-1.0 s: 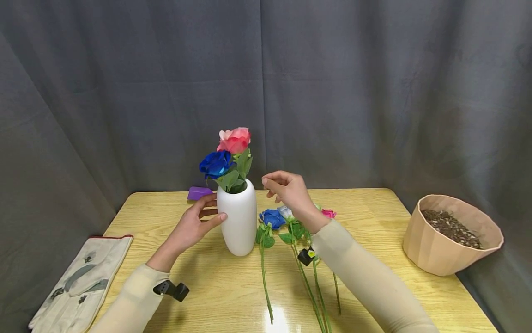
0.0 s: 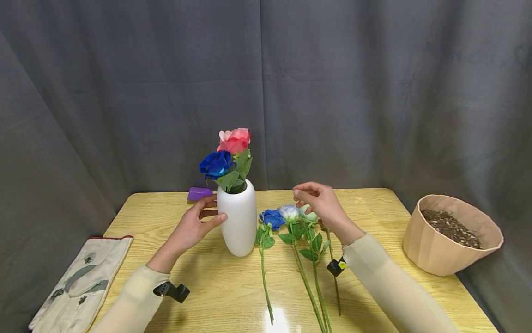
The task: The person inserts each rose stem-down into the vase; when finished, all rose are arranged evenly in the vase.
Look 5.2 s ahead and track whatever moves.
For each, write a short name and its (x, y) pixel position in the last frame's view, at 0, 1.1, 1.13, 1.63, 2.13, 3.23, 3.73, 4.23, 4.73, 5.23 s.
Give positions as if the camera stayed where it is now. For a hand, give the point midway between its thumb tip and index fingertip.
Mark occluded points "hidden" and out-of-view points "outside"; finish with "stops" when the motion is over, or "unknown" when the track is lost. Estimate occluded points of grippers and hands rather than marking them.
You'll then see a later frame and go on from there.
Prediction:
right hand: (293, 189) (319, 209) (320, 210) (330, 220) (332, 230) (331, 249) (330, 251) (329, 252) (330, 253) (331, 249)

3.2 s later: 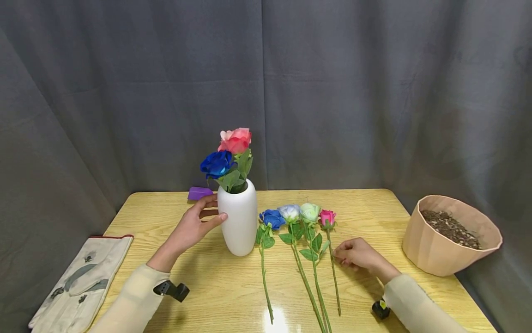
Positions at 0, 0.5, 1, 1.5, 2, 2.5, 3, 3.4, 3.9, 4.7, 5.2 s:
small magenta rose: (327, 219) (327, 219) (327, 219) (327, 218) (332, 216) (334, 207) (336, 194) (332, 183) (325, 167) (316, 146) (319, 136)
right hand: (331, 249) (330, 251) (329, 252) (330, 253) (330, 249) (332, 240) (331, 230) (325, 221) (315, 209) (300, 192) (297, 181)

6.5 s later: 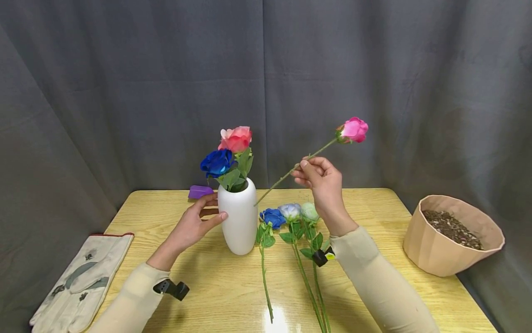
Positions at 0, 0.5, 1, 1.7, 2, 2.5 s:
small magenta rose: (353, 130) (356, 130) (358, 131) (339, 135) (325, 136) (314, 134)
right hand: (301, 162) (301, 158) (301, 155) (285, 160) (275, 165) (269, 167)

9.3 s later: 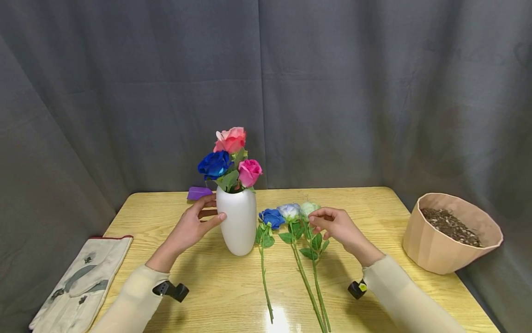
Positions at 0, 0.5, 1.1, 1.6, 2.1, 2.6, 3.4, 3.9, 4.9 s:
right hand: (308, 215) (315, 229) (316, 245) (316, 251) (315, 260) (316, 257) stops

